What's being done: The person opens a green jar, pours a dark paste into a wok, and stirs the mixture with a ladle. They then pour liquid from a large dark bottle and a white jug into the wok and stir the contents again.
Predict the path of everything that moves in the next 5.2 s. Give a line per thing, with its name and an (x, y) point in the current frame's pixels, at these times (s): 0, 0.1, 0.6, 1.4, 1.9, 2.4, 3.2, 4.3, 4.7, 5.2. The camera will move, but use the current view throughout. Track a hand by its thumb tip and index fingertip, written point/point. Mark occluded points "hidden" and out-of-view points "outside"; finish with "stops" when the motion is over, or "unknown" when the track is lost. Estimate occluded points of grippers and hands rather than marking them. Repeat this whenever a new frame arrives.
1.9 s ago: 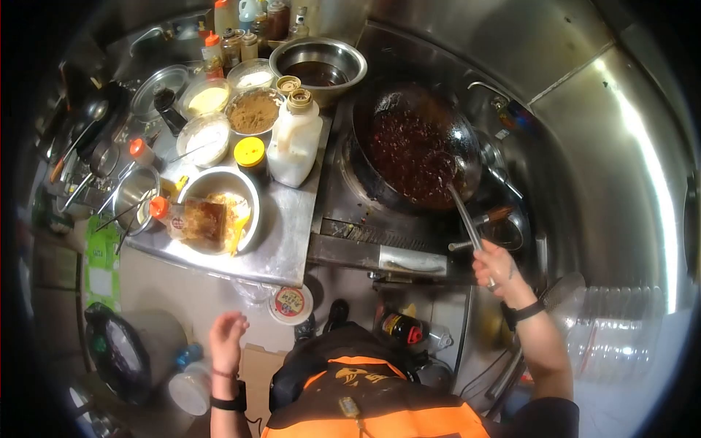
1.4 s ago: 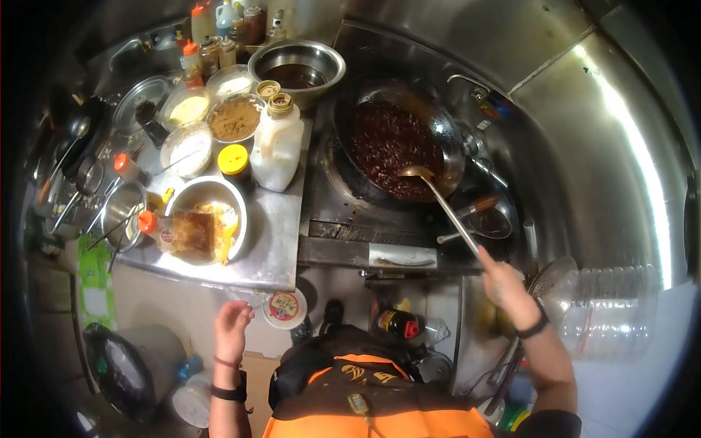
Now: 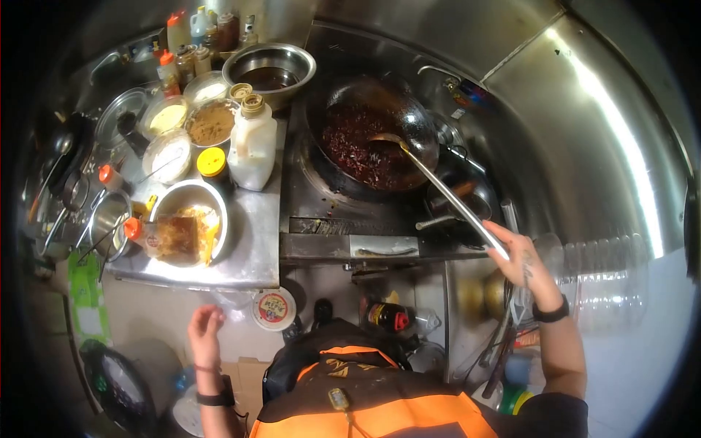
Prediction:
long-handled metal ladle: (438, 184) (436, 204) (396, 148) (375, 167) (405, 183) (403, 131) (442, 186) (413, 164) (415, 176) (401, 178)
left hand: (216, 314)/(215, 309) (214, 315)/(214, 310) (200, 342)/(198, 338) (210, 335)/(207, 328) (213, 334)/(211, 328) (211, 345)/(209, 341) (223, 312)/(222, 306) (210, 328)/(209, 324) (221, 307)/(219, 301) (219, 321)/(216, 316)
right hand: (490, 251)/(484, 223) (487, 258)/(482, 230) (419, 196)/(420, 176) (401, 215)/(395, 199) (459, 235)/(448, 210) (434, 180)/(431, 157) (483, 253)/(481, 224) (420, 196)/(420, 193) (450, 233)/(447, 211) (427, 234)/(424, 213)

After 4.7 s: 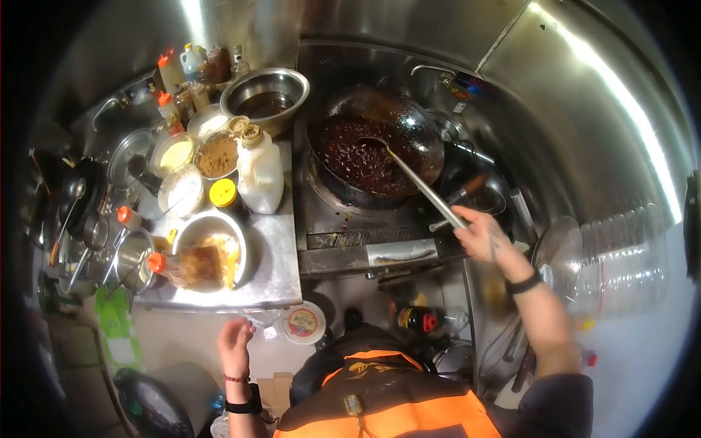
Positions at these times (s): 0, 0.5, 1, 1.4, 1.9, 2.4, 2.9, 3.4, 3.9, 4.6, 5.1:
long-handled metal ladle: (416, 181) (407, 183) (402, 175) (400, 168) (416, 185) (426, 178) (464, 150) (424, 147) (424, 159) (408, 170) (429, 162)
left hand: (246, 327)/(244, 322) (246, 341)/(243, 336) (245, 378)/(243, 374) (248, 382)/(245, 378) (258, 334)/(256, 329) (383, 258)/(386, 241) (390, 202)/(384, 198) (404, 200)/(398, 200) (404, 205)/(403, 187) (228, 355)/(220, 345) (235, 353)/(226, 341)
right hand: (459, 233)/(454, 211) (440, 235)/(435, 214) (372, 194)/(375, 194) (387, 196)/(389, 190) (450, 233)/(451, 226) (460, 216)/(463, 215) (493, 194)/(488, 193) (438, 177)/(435, 181) (465, 200)/(462, 186) (438, 216)/(434, 194) (453, 203)/(450, 189)

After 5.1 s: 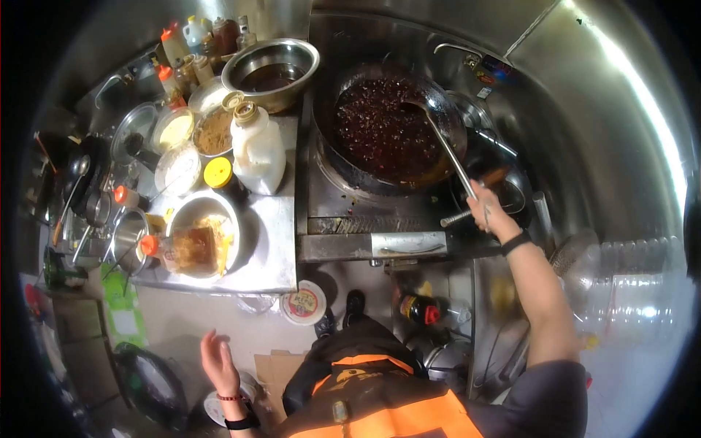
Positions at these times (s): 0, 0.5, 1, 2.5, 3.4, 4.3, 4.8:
long-handled metal ladle: (447, 150) (475, 184) (427, 163) (429, 171) (412, 162) (416, 144) (443, 184)
left hand: (223, 343)/(214, 331) (225, 320)/(219, 306) (214, 335)/(206, 323) (226, 337)/(223, 328) (222, 347)/(219, 337) (220, 339)/(218, 330) (230, 334)/(226, 324)
right hand: (470, 198)/(467, 182) (524, 261)/(519, 233) (461, 218)/(459, 193) (461, 227)/(464, 215) (426, 201)/(425, 198) (450, 206)/(449, 175) (457, 222)/(456, 208)

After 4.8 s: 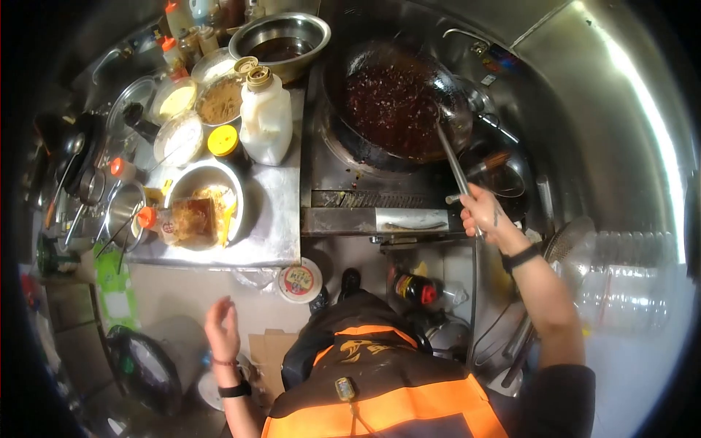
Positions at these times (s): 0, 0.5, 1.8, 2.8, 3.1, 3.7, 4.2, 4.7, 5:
long-handled metal ladle: (452, 160) (474, 184) (427, 146) (448, 113) (462, 169) (441, 146) (458, 102) (437, 160) (470, 179)
left hand: (231, 309)/(227, 299) (277, 278)/(275, 269) (246, 314)/(243, 305) (242, 333)/(238, 326) (252, 312)/(249, 304) (254, 311)/(252, 303) (238, 332)/(235, 325) (246, 315)/(246, 309) (250, 308)/(250, 300)
right hand: (465, 197)/(463, 185) (520, 239)/(519, 209) (465, 191)/(459, 183) (476, 159)/(474, 146) (479, 202)/(476, 202) (474, 204)/(473, 180) (471, 140)/(472, 131) (468, 203)/(462, 198) (510, 234)/(507, 209)

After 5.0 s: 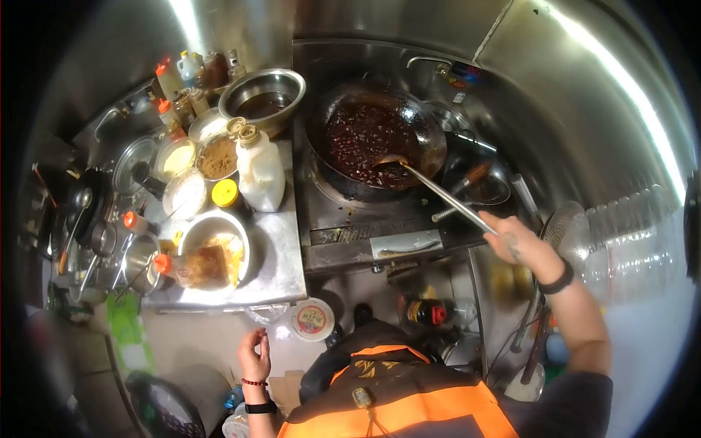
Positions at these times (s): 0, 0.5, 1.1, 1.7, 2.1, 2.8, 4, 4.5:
long-handled metal ladle: (441, 193) (400, 144) (426, 185) (410, 168) (423, 129) (425, 179) (426, 192) (430, 188)
left hand: (264, 338)/(263, 332) (256, 364)/(255, 359) (268, 340)/(267, 333) (265, 348)/(263, 342) (254, 365)/(252, 359) (264, 342)/(263, 335) (264, 350)/(263, 343) (267, 338)/(266, 332)
right hand: (488, 234)/(481, 212) (435, 182)/(436, 167) (460, 214)/(458, 212) (446, 214)/(445, 192) (443, 161)/(440, 154) (474, 223)/(465, 197) (446, 216)/(445, 206) (481, 237)/(473, 212)

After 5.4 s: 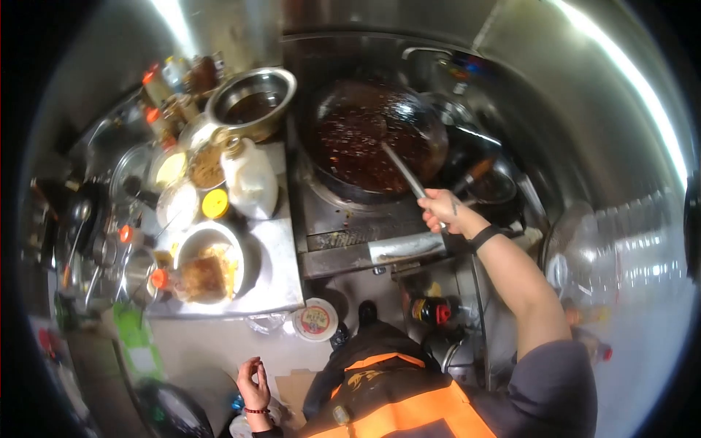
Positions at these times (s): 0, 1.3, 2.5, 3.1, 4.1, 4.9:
long-handled metal ladle: (403, 170) (424, 201) (424, 201) (403, 182) (411, 141) (401, 181)
left hand: (258, 365)/(257, 360) (456, 413)/(467, 404) (448, 390)/(449, 382) (260, 373)/(258, 368) (256, 348)/(253, 344) (210, 360)/(209, 355)
right hand: (420, 202)/(419, 197) outside/(510, 437) (559, 435)/(558, 434) (429, 227)/(436, 202) (440, 170)/(435, 162) (458, 226)/(448, 199)

